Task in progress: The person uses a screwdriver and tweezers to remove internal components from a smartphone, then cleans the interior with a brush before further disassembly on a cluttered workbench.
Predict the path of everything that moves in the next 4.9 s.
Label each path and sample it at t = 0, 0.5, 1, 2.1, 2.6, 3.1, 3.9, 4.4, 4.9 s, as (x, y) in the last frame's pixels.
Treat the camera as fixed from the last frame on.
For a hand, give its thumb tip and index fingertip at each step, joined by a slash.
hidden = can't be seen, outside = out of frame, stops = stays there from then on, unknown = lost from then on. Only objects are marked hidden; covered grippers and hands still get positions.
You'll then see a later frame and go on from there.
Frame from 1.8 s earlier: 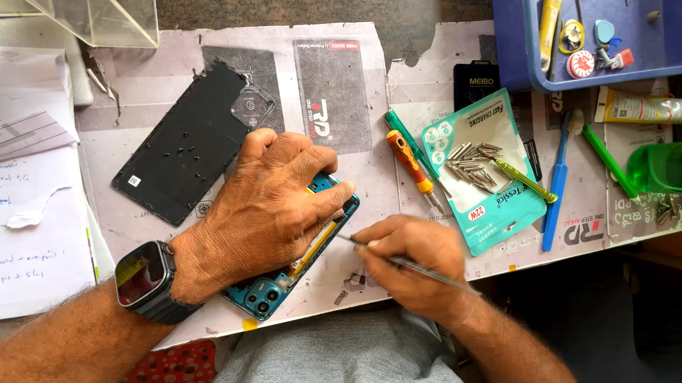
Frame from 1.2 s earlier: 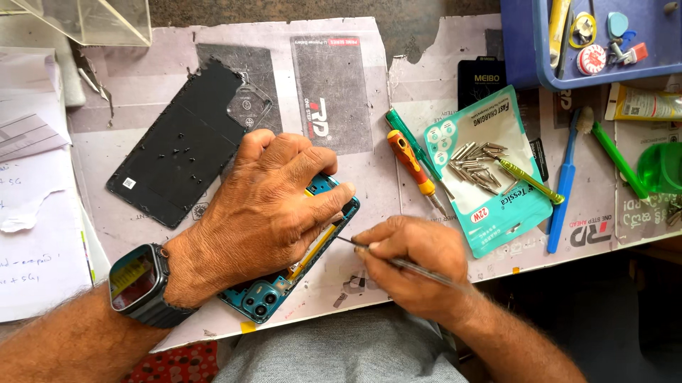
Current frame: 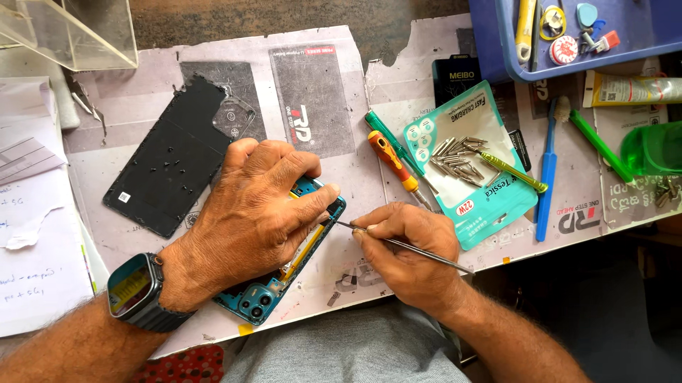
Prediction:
metal tweezers: (405, 247) (405, 244) (406, 241) (398, 239) (392, 235) (386, 230) (322, 248) (323, 251) (324, 256)
right hand: (359, 235)/(376, 235) (359, 234)/(378, 234) (362, 230)/(380, 230) (381, 246)/(390, 245) unknown

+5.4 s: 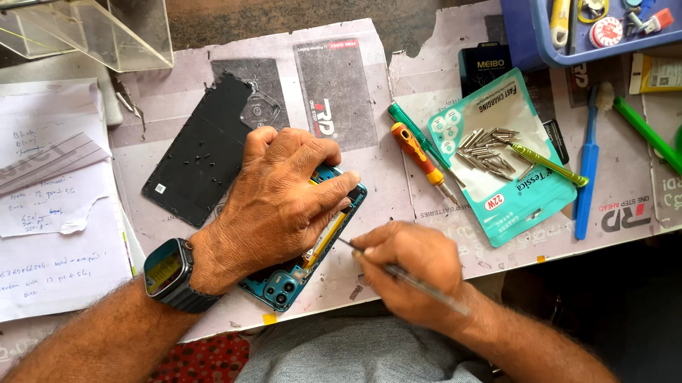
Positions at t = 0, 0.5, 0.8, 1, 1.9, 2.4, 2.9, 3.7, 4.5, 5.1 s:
metal tweezers: (405, 277) (409, 279) (400, 273) (395, 283) (384, 289) (390, 299) (395, 289) (388, 289) (380, 294) (402, 252)
right hand: (358, 254)/(377, 252) (356, 259)/(370, 256) (349, 261)/(368, 259) (348, 261)/(368, 260) (342, 267)/(360, 266) (342, 269)/(358, 270) (342, 267)/(356, 269) (340, 267)/(358, 267) (338, 269)/(357, 270) (351, 246)/(368, 245)

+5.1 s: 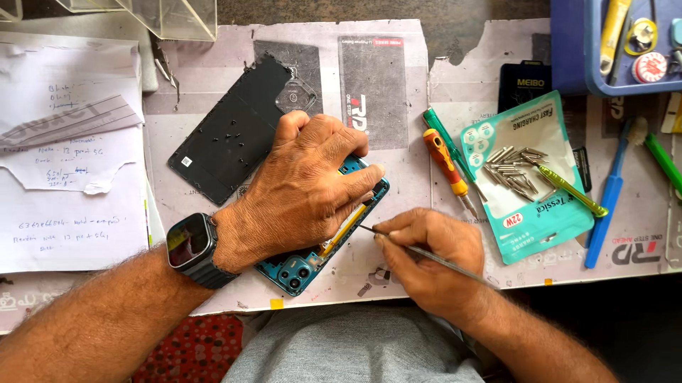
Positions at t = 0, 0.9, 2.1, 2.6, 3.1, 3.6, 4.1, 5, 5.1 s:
metal tweezers: (428, 255) (417, 267) (412, 273) (408, 282) (417, 280) (407, 283) (398, 291) (416, 265) (415, 267)
right hand: (377, 243)/(395, 244) (366, 252)/(388, 250) (370, 257)/(389, 258) (363, 254)/(383, 254) (361, 254)/(381, 255) (360, 257)/(379, 258) (361, 258)/(378, 260) (369, 259)/(390, 251) (368, 258)/(387, 252)

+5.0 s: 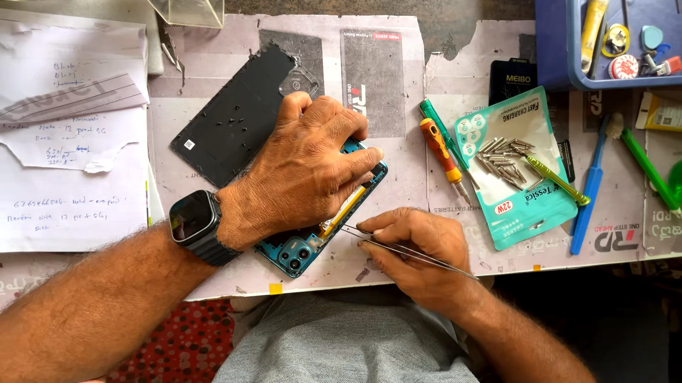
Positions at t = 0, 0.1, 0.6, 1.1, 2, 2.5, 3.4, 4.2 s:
metal tweezers: (410, 253) (409, 255) (403, 250) (412, 243) (411, 248) (409, 250) (420, 235) (357, 243)
right hand: (365, 249)/(385, 239) (364, 247)/(383, 241) (357, 244)/(375, 244) (370, 230)/(389, 232) (371, 228)/(390, 226) (364, 232)/(386, 232) (369, 236)/(385, 232) (367, 230)/(354, 205)

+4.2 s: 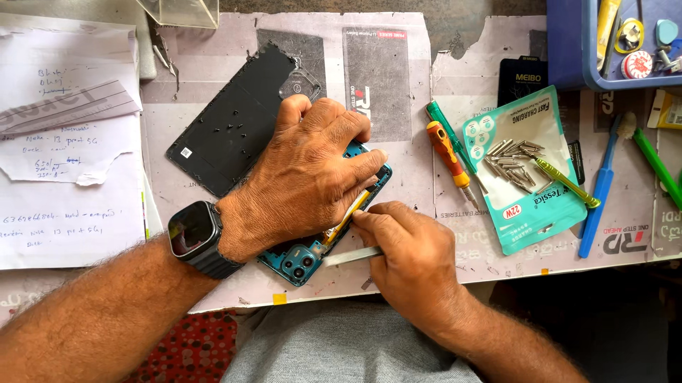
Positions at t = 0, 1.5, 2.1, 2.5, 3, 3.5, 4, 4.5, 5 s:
metal tweezers: (362, 253) (424, 188) (449, 181) (443, 167) stops
blue toothbrush: (602, 184) (602, 184) (602, 184) (608, 173) (435, 205) (476, 186) (406, 206) (380, 261) (382, 254)
left hand: (373, 183)/(380, 160) (372, 180)/(385, 154) (368, 180)/(380, 156) (370, 181)/(384, 157) (371, 175)/(376, 145) (367, 174)/(369, 151) stops
right hand: (372, 240)/(359, 216) (424, 209)/(431, 179) (473, 194)/(483, 171) (613, 174)/(617, 180) (485, 227)/(476, 206) (469, 210)/(473, 176) (417, 231)/(402, 205) (393, 258)/(373, 234) (400, 260)/(382, 235)

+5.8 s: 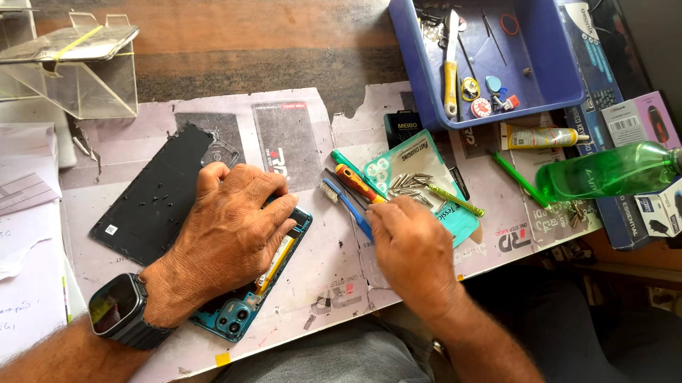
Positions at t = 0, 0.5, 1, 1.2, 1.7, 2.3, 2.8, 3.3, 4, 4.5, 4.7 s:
metal tweezers: (352, 194) (368, 191) (345, 246) (330, 253) (359, 378) (333, 312) (331, 299) (328, 306) (331, 309) (333, 305) (338, 303)
right hand: (367, 216)/(374, 208) (376, 206)/(381, 200) (351, 252)/(348, 238) (351, 254)/(347, 243) (362, 379)/(370, 353) (311, 308)/(311, 291) (309, 296)/(312, 287) (307, 300)/(312, 293) stops

